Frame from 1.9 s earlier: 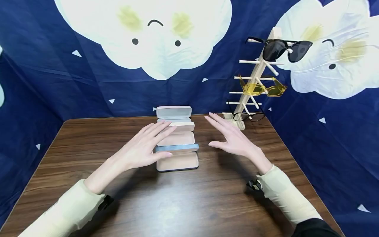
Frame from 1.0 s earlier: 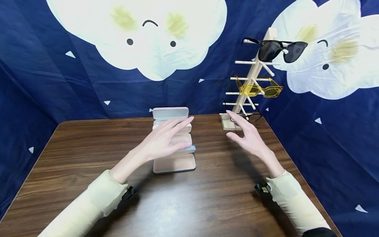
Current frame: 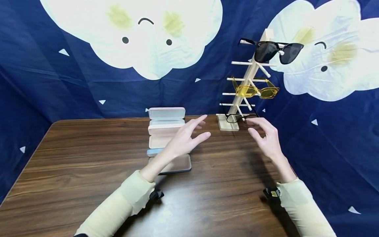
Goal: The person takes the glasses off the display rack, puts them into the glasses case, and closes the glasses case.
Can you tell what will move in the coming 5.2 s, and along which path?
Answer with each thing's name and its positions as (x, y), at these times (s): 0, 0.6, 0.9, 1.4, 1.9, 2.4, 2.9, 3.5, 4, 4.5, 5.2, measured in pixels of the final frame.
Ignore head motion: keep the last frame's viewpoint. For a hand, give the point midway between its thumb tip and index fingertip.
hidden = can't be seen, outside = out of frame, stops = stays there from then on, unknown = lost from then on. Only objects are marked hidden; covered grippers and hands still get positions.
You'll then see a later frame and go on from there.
black-framed clear eyeglasses: (242, 117) (242, 117) (242, 117) (242, 117) (242, 117) (241, 117) (243, 117) (243, 122) (241, 133) (230, 140) (204, 139)
left hand: (203, 124) (213, 119) (216, 116) (218, 114) (220, 115) (222, 116) (224, 116) (223, 119) (219, 128) (209, 135) (182, 134)
right hand: (244, 125) (257, 118) (261, 113) (259, 110) (255, 112) (250, 115) (252, 115) (255, 121) (254, 132) (245, 139) (220, 135)

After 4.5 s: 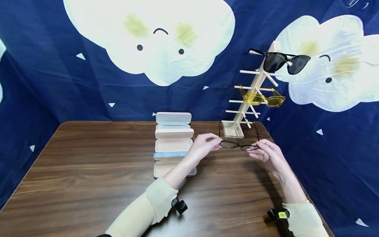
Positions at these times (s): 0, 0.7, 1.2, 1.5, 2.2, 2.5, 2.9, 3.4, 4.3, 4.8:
black-framed clear eyeglasses: (239, 145) (214, 142) (197, 144) (188, 145) (177, 150) stops
left hand: (217, 140) (191, 138) (173, 141) (162, 141) (149, 146) (149, 148) (150, 148) (149, 145) (153, 146) (155, 147)
right hand: (252, 145) (228, 140) (212, 139) (203, 139) (192, 144) stops

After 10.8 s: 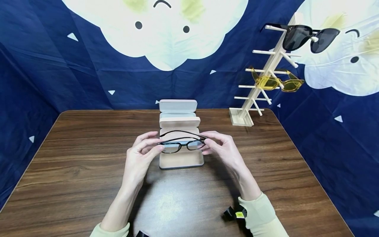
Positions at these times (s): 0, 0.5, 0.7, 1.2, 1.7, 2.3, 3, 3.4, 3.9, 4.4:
black-framed clear eyeglasses: (184, 145) (183, 146) (183, 147) (183, 149) (182, 151) (182, 157) stops
left hand: (156, 143) (156, 144) (156, 144) (156, 146) (156, 148) (156, 154) stops
right hand: (197, 138) (196, 139) (196, 141) (196, 143) (196, 145) (195, 151) (195, 152) stops

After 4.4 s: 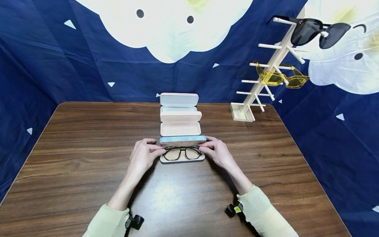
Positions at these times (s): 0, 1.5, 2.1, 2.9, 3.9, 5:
left hand: (158, 151) (159, 150) (152, 147) (152, 136) (158, 145) (161, 143)
right hand: (194, 149) (196, 148) (201, 147) (201, 134) (197, 142) (194, 144)

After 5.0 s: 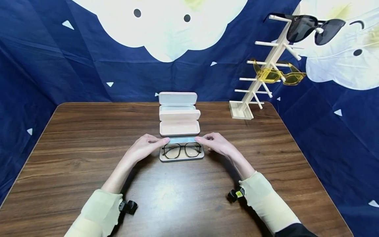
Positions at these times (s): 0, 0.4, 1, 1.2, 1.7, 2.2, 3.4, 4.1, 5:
left hand: (160, 142) (159, 142) (158, 142) (158, 143) (158, 143) (158, 144) (160, 150) (159, 150) (167, 143)
right hand: (193, 142) (194, 144) (193, 145) (192, 145) (192, 146) (192, 145) (192, 150) (193, 150) (208, 141)

